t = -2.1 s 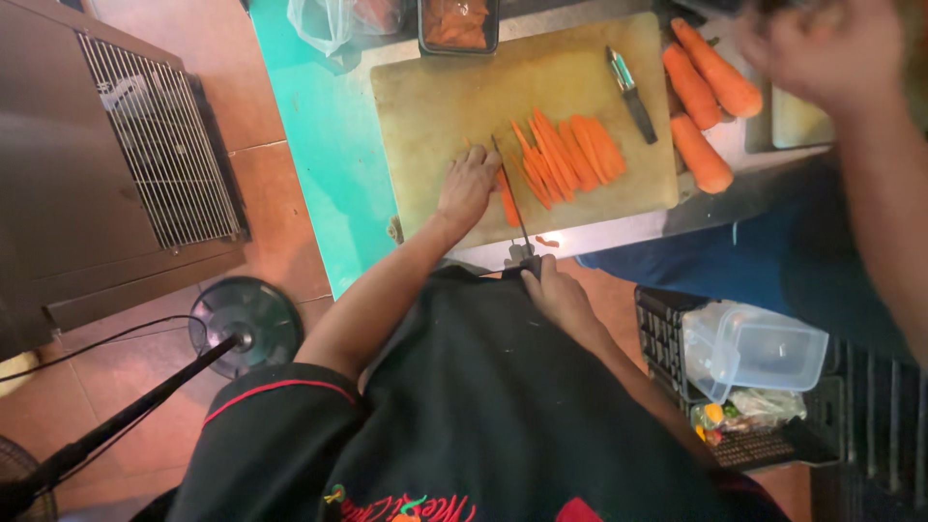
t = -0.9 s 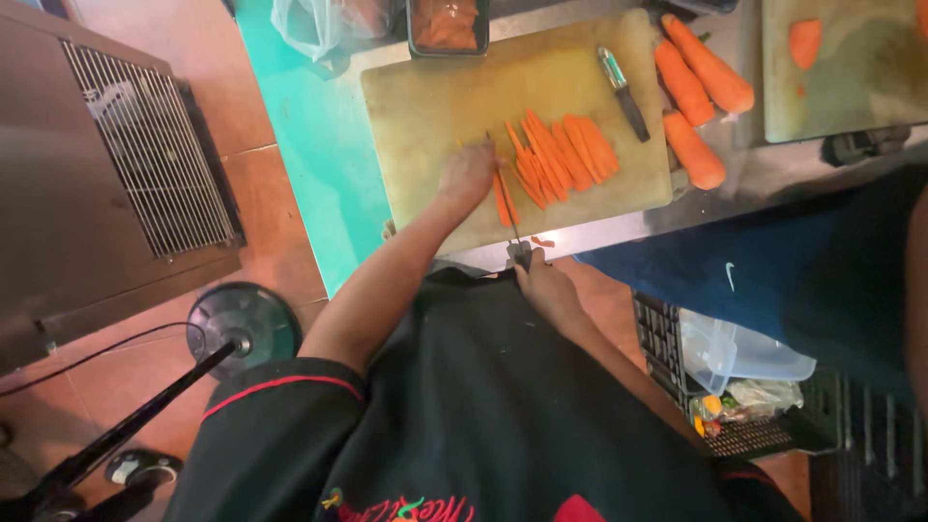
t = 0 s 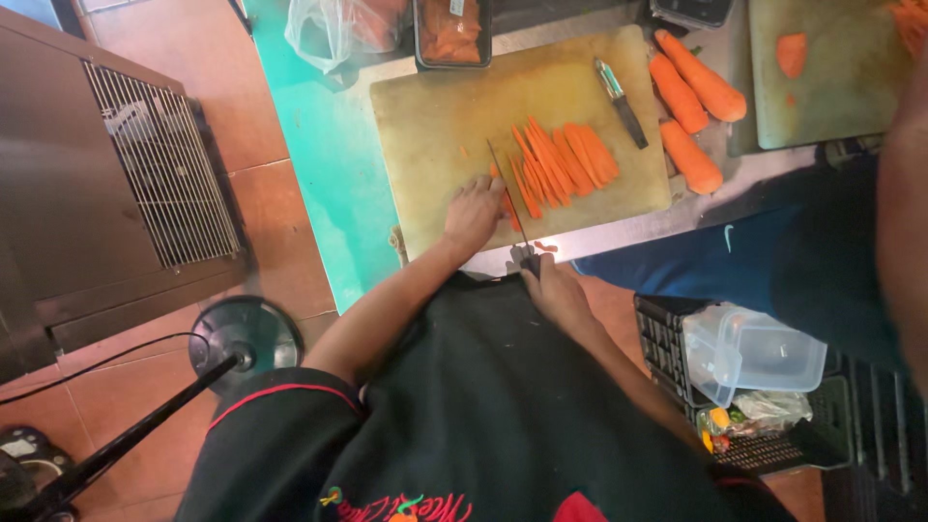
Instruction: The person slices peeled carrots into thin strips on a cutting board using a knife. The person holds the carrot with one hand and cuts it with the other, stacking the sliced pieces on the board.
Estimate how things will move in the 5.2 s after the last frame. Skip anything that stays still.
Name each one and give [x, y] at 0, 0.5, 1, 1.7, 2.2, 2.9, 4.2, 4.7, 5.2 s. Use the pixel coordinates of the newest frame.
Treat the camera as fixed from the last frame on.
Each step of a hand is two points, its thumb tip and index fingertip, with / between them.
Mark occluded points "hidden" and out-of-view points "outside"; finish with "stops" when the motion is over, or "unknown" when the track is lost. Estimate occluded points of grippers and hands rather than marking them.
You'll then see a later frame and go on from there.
left hand: [504, 215]/[497, 193] [508, 210]/[492, 175] [511, 216]/[501, 173] [517, 220]/[510, 173] [511, 217]/[499, 174] [507, 221]/[493, 177] [502, 192]/[493, 168] [492, 174]/[477, 188] [483, 175]/[466, 172]
right hand: [524, 273]/[544, 266] [526, 274]/[544, 270] [528, 274]/[545, 267] [530, 273]/[547, 269] [531, 275]/[550, 271] [534, 276]/[552, 269] [530, 273]/[542, 244] [532, 283]/[544, 260] [527, 275]/[542, 257]

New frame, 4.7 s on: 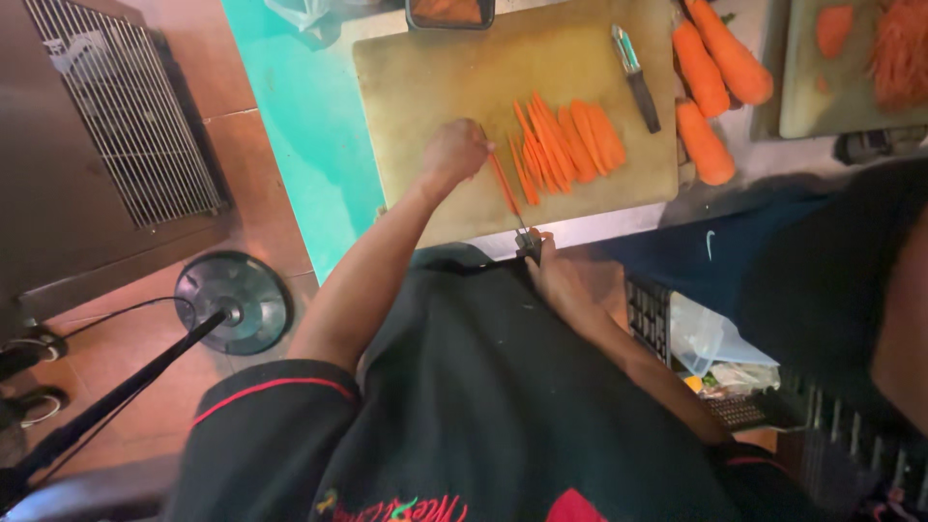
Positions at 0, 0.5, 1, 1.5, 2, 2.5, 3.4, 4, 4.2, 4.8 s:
kitchen knife: [518, 213] [518, 203] [575, 273] [631, 413] [627, 323] [664, 191] [570, 201] [521, 196] [522, 198] [524, 204]
flat carrot slice: [505, 184] [497, 180] [533, 257] hidden hidden hidden hidden hidden hidden hidden
flat carrot slice: hidden hidden hidden hidden hidden [573, 184] [493, 198] [501, 184] stops
left hand: [495, 146]/[478, 161] [485, 147]/[467, 142] [525, 262]/[519, 237] [575, 429]/[567, 396] [554, 298]/[551, 290] [570, 170]/[583, 155] [484, 182]/[503, 180] [494, 191]/[501, 164] [495, 189]/[499, 164] [494, 153]/[478, 148]
right hand: [531, 264]/[545, 239] [526, 256]/[543, 237] [573, 315]/[566, 308] [610, 394]/[599, 401] [639, 335]/[620, 353] [655, 239]/[632, 249] [586, 260]/[592, 250] [541, 252]/[561, 241] stops

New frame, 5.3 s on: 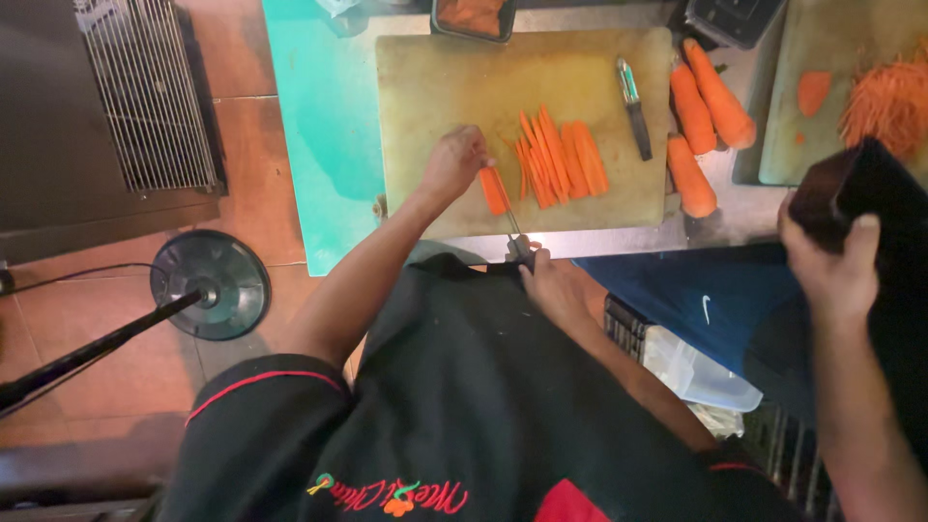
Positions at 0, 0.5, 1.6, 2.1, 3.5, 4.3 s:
left hand: [490, 160]/[475, 149] [496, 155]/[480, 149] [495, 157]/[476, 147] [487, 194]/[493, 170] [494, 167]/[494, 156] [500, 170]/[499, 164]

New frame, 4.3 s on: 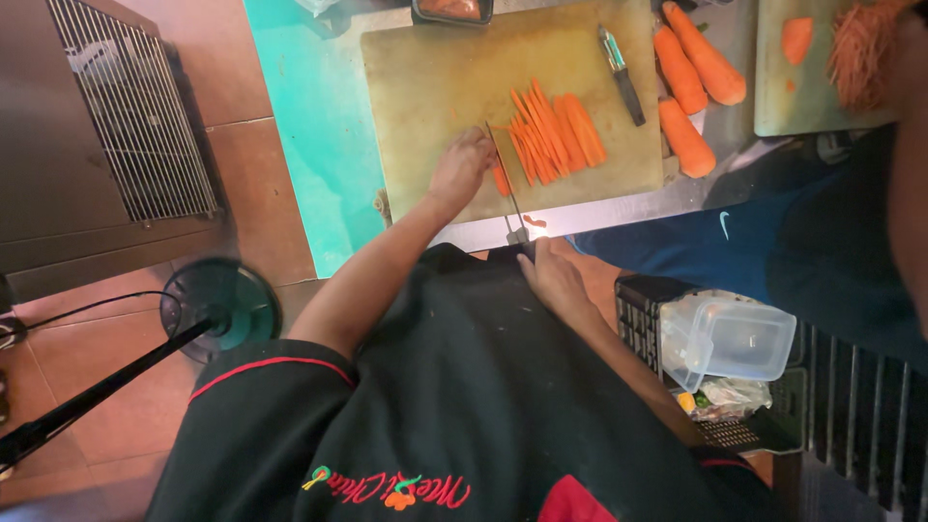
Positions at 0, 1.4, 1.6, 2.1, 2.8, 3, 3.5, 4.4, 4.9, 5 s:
kitchen knife: [515, 202] [518, 193] [519, 193] [517, 194] [517, 203] [513, 204] [519, 195] [625, 198] [612, 191] [617, 191]
pile of carrot strips: [539, 135] [539, 135] [539, 135] [539, 135] [539, 135] [539, 135] [539, 135] [523, 160] stops
left hand: [492, 162]/[490, 157] [496, 164]/[496, 145] [496, 163]/[496, 144] [498, 172]/[499, 142] [504, 153]/[499, 141] [511, 151]/[494, 145] [491, 161]/[485, 154] [546, 113]/[552, 107] [522, 96]/[531, 87] [519, 108]/[531, 96]
right hand: [522, 258]/[542, 250] [521, 251]/[541, 246] [520, 251]/[540, 248] [517, 252]/[538, 250] [518, 253]/[536, 253] [515, 256]/[535, 252] [524, 248]/[540, 236] [610, 251]/[605, 251] [601, 243]/[600, 244] [605, 241]/[605, 240]

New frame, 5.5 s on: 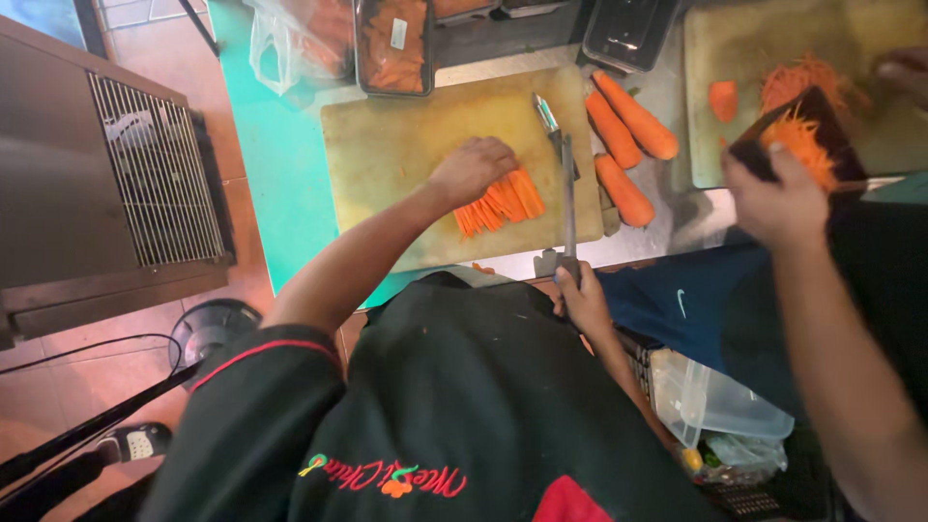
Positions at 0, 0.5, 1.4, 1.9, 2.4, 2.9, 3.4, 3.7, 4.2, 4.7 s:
kitchen knife: [570, 226] [577, 227] [471, 231] [475, 231] [475, 232] [481, 236] [477, 239] [484, 225] [473, 231] [472, 231]
flat carrot slice: [522, 193] [529, 184] [447, 216] [448, 215] stops
pile of carrot strips: [489, 203] [492, 180] stops
left hand: [504, 175]/[512, 167] [508, 173]/[517, 169] [442, 217]/[439, 197] [442, 213]/[443, 194] [446, 210]/[447, 190] [449, 172]/[436, 168] [448, 174]/[439, 167] [442, 208]/[441, 191] stops
right hand: [559, 271]/[561, 274] [563, 272]/[564, 277] [492, 278]/[509, 266] [495, 280]/[513, 271] [489, 282]/[505, 266] [495, 284]/[513, 275] [487, 284]/[503, 264] [496, 274]/[514, 269] [488, 281]/[499, 258] [488, 282]/[498, 260]

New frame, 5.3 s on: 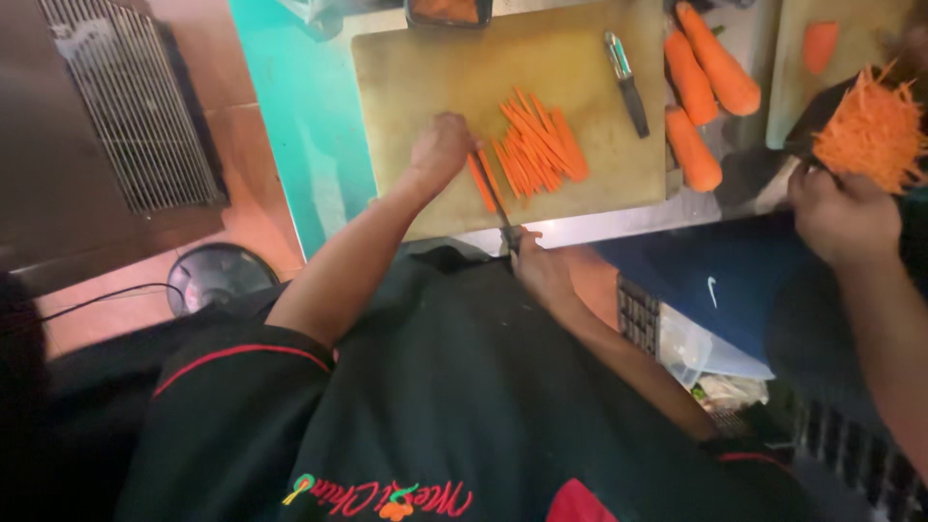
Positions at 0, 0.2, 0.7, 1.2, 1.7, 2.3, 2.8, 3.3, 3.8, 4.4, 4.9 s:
kitchen knife: [499, 206] [500, 202] [506, 194] [503, 194] [501, 208] [517, 185] [506, 193] [506, 199] [505, 210] [511, 187] [592, 183]
flat carrot slice: [481, 183] [480, 182] [489, 172] [490, 173] [489, 181] [495, 167] [494, 169] [493, 175] [493, 183] [490, 171] hidden
left hand: [478, 139]/[463, 135] [471, 147]/[469, 145] [480, 168]/[480, 150] [481, 154]/[480, 150] [491, 147]/[474, 142] [480, 163]/[479, 144] [484, 162]/[481, 142] [480, 144]/[476, 144] [488, 153]/[475, 154] [482, 176]/[475, 148] [481, 131]/[487, 128]
right hand: [511, 252]/[530, 237] [515, 249]/[533, 234] [515, 251]/[528, 224] [513, 247]/[526, 223] [507, 253]/[531, 236] [522, 247]/[528, 229] [515, 249]/[533, 239] [514, 252]/[532, 235] [515, 260]/[536, 237] [521, 243]/[525, 243] [578, 246]/[578, 247]

